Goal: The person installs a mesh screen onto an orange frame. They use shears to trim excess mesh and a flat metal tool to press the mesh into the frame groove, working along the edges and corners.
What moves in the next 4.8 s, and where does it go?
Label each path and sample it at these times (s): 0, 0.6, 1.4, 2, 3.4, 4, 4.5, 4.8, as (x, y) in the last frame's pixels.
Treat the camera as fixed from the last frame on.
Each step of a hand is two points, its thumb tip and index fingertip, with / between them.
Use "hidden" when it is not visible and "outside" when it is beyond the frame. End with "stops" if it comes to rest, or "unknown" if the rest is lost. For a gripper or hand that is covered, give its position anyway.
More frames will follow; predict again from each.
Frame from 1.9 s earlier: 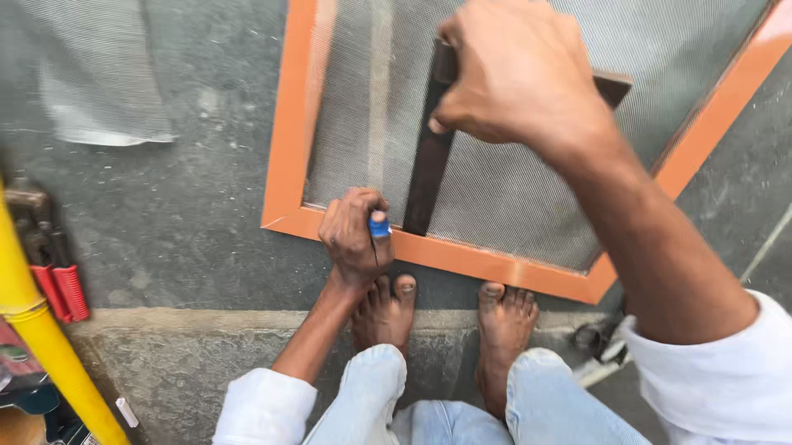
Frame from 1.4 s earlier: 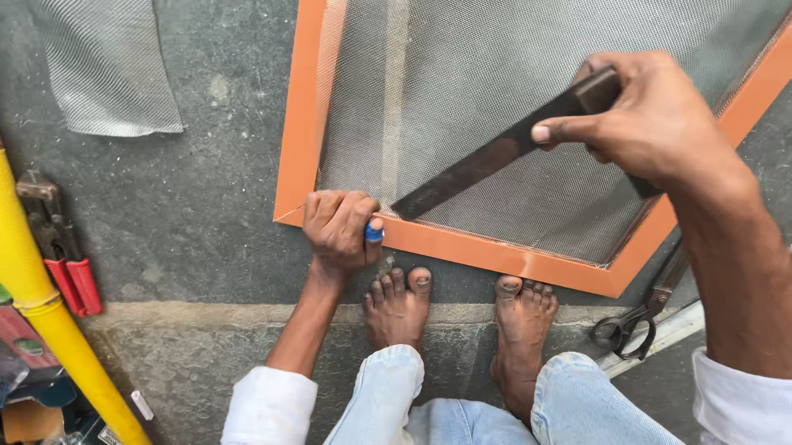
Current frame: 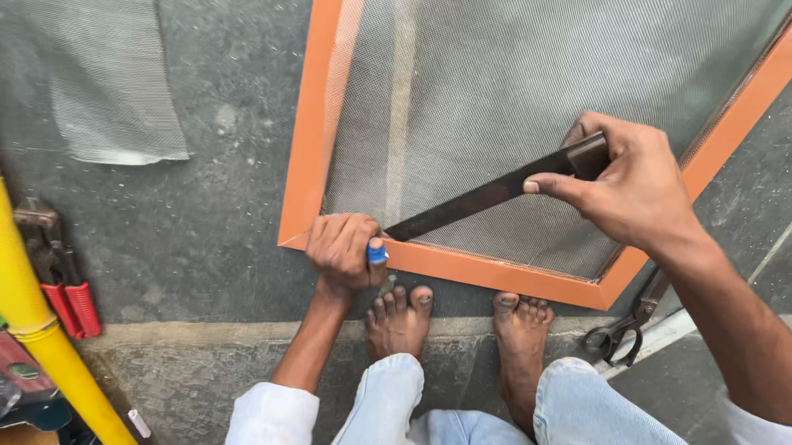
dark metal try square: (520, 182) (463, 143) (486, 167) (394, 80) (452, 128) (442, 117) (406, 83) (400, 98)
orange frame with mesh screen: (520, 111) (512, 101) (505, 110) (534, 34) (495, 55) (431, 80) stops
left hand: (378, 231)/(372, 227) (376, 218)/(371, 220) (262, 149)/(270, 138) (272, 127)/(275, 126) (267, 127)/(262, 128) (269, 122)/(261, 124) (269, 117)/(259, 118) (265, 118)/(256, 120)
right hand: (527, 179)/(573, 168) (459, 162)/(487, 125) (502, 166)/(541, 154) (389, 84)/(417, 44) (478, 124)/(445, 114) (466, 97)/(442, 102) (422, 79)/(401, 78) (420, 98)/(403, 93)

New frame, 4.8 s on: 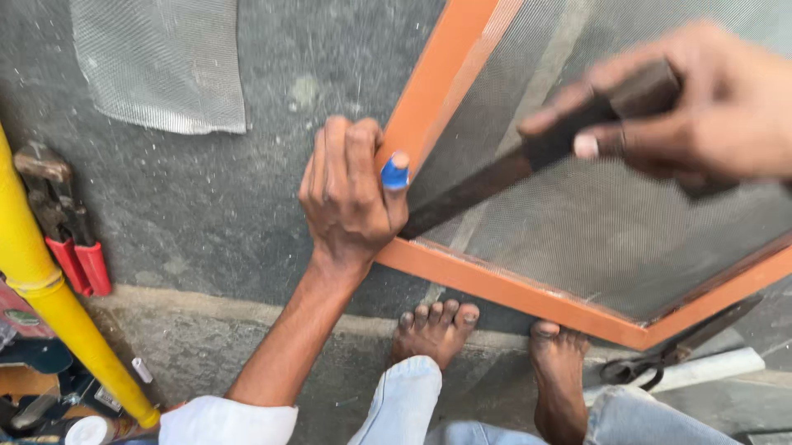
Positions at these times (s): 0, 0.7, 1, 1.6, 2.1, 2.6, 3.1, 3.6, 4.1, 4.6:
dark metal try square: (551, 145) (595, 171) (544, 121) (586, 204) (536, 198) (729, 318) (745, 318) (705, 290) (668, 286) (701, 303)
orange frame with mesh screen: (613, 155) (614, 132) (618, 152) (664, 124) (697, 169) (638, 191) (582, 192) (570, 198) (585, 189) (581, 199)
left hand: (406, 153)/(378, 138) (386, 143)/(378, 145) (385, 140)/(374, 145) (373, 154)/(368, 159) (373, 167)/(372, 165) (520, 315)/(509, 288) (553, 332)/(535, 308) (551, 325)/(530, 313) (548, 323)/(526, 314) (550, 326)/(529, 308)
right hand: (582, 156)/(552, 138) (626, 178)/(594, 157) (577, 138)/(556, 107) (608, 206)/(614, 200) (573, 192)/(600, 176) (750, 325)/(787, 343) (756, 330)/outside (723, 305)/(761, 283) (707, 278)/(744, 263) (733, 315)/(766, 311)

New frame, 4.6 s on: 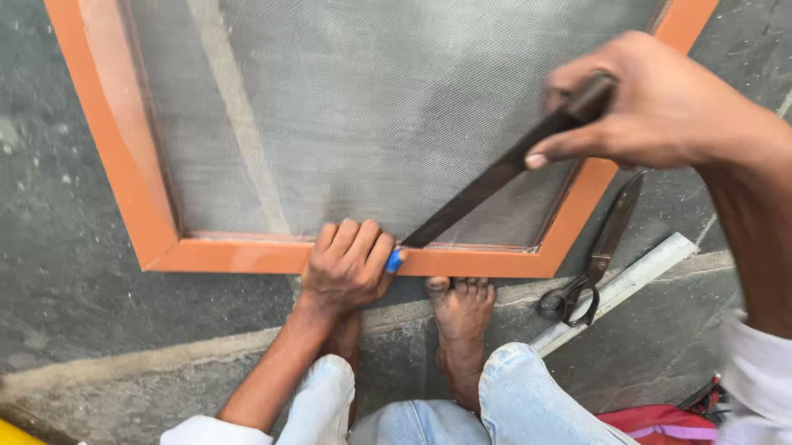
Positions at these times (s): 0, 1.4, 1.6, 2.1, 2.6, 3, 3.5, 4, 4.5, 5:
dark metal try square: (511, 163) (560, 164) (534, 167) (464, 175) (496, 184) (541, 173) (571, 173) (566, 179) (487, 148) (569, 156)
orange frame with mesh screen: (371, 111) (361, 112) (365, 114) (371, 111) (364, 123) (351, 103) (347, 115) (340, 120) (343, 112) (346, 110)
left hand: (402, 249)/(380, 240) (429, 277)/(428, 240) (428, 274)/(427, 238) (421, 280)/(424, 243) (414, 278)/(416, 249) (421, 294)/(429, 245) (434, 286)/(441, 239) (437, 279)/(440, 234) stops
right hand: (537, 162)/(569, 144) (573, 177)/(606, 147) (549, 178)/(565, 143) (487, 150)/(492, 111) (519, 185)/(531, 145) (567, 168)/(596, 139) (590, 180)/(619, 154) (585, 188)/(623, 172) (513, 117)/(526, 81) (594, 151)/(617, 132)

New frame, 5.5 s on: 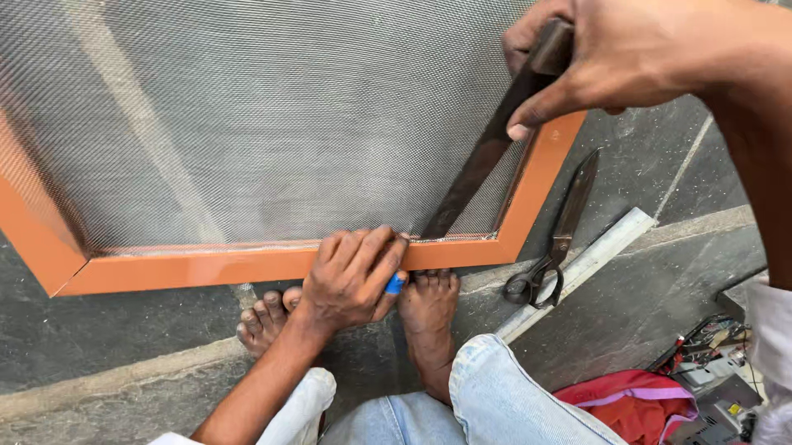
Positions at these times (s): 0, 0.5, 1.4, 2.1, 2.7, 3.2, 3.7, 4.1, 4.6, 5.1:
dark metal try square: (497, 136) (555, 142) (558, 151) (537, 169) (496, 159) (583, 195) (564, 193) (481, 180) (568, 158) (585, 165)
orange frame with mesh screen: (278, 111) (276, 120) (283, 119) (293, 73) (288, 104) (294, 110) (281, 109) (288, 107) (286, 120) (289, 119)
left hand: (402, 273)/(401, 233) (438, 294)/(446, 252) (433, 281)/(439, 253) (437, 275)/(441, 243) (437, 279)/(440, 247) (430, 281)/(438, 250) (433, 279)/(436, 250) (431, 281)/(436, 253) (433, 275)/(434, 252) (434, 269)/(435, 251)
right hand: (525, 124)/(565, 93) (579, 152)/(624, 123) (576, 162)/(614, 134) (569, 168)/(603, 142) (520, 157)/(523, 115) (601, 201)/(632, 180) (587, 194)/(611, 164) (484, 171)/(471, 95) (592, 157)/(631, 120) (604, 170)/(639, 141)

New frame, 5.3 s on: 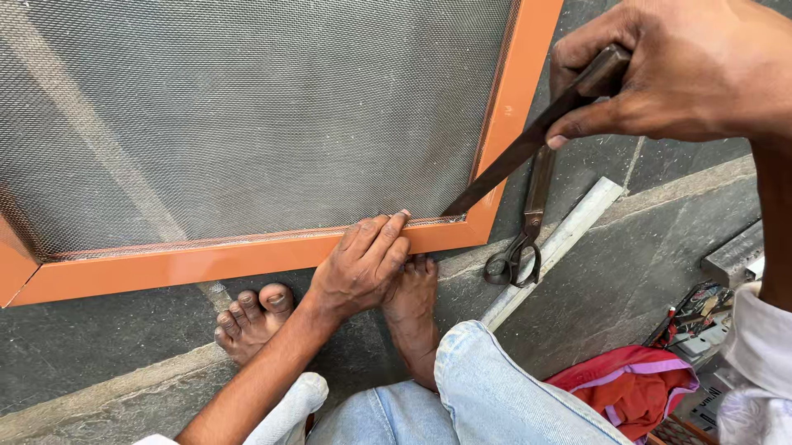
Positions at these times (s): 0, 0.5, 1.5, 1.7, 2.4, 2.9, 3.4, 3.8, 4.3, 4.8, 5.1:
dark metal try square: (535, 136) (539, 146) (476, 140) (504, 133) (523, 164) (510, 167) (492, 164) (652, 68) (688, 178) stops
orange frame with mesh screen: (241, 111) (247, 117) (249, 83) (255, 76) (292, 73) (287, 76) (322, 52) (374, 14) (380, 38) outside (237, 17)
left hand: (401, 253)/(399, 235) (402, 253)/(401, 235) (403, 263)/(401, 240) (405, 263)/(404, 239) (408, 271)/(405, 243) (399, 278)/(400, 248) (403, 274)/(401, 246) (395, 268)/(395, 240) (64, 122)/outside outside outside
right hand: (562, 142)/(589, 117) (572, 154)/(562, 133) (487, 128)/(486, 108) (532, 124)/(525, 104) (540, 157)/(552, 149) (529, 162)/(543, 151) (511, 151)/(518, 140) (645, 109)/(641, 106) (730, 129)/(711, 140) (502, 2)/(507, 6) outside

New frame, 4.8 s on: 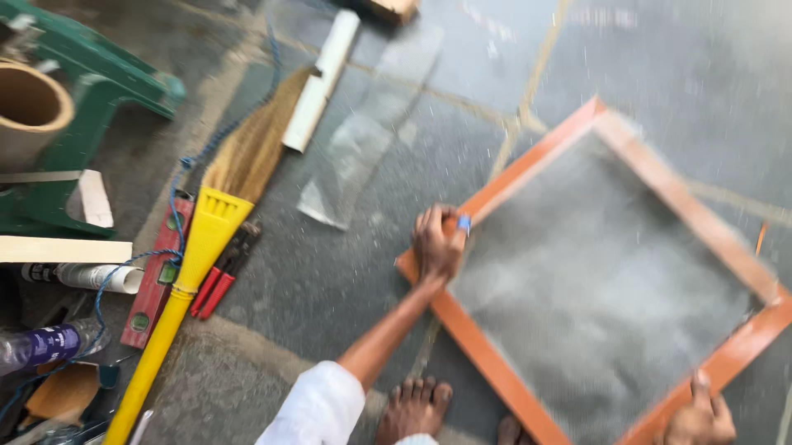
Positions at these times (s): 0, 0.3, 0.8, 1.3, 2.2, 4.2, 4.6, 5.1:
orange frame with mesh screen: (606, 287) (573, 273) (536, 265) (521, 225) (541, 269) (559, 311) (556, 289) (561, 306)
left hand: (465, 219)/(456, 213) (409, 250)/(405, 249) (380, 264)/(373, 258) (386, 255)/(378, 253) (394, 261)/(386, 256) unknown
right hand: (701, 373)/(701, 381) (692, 338)/(701, 329) (663, 298)/(690, 300) (603, 210)/(622, 211) (680, 262)/(694, 263) (699, 430)/(708, 434) (684, 404)/(697, 408) (688, 407)/(697, 413)

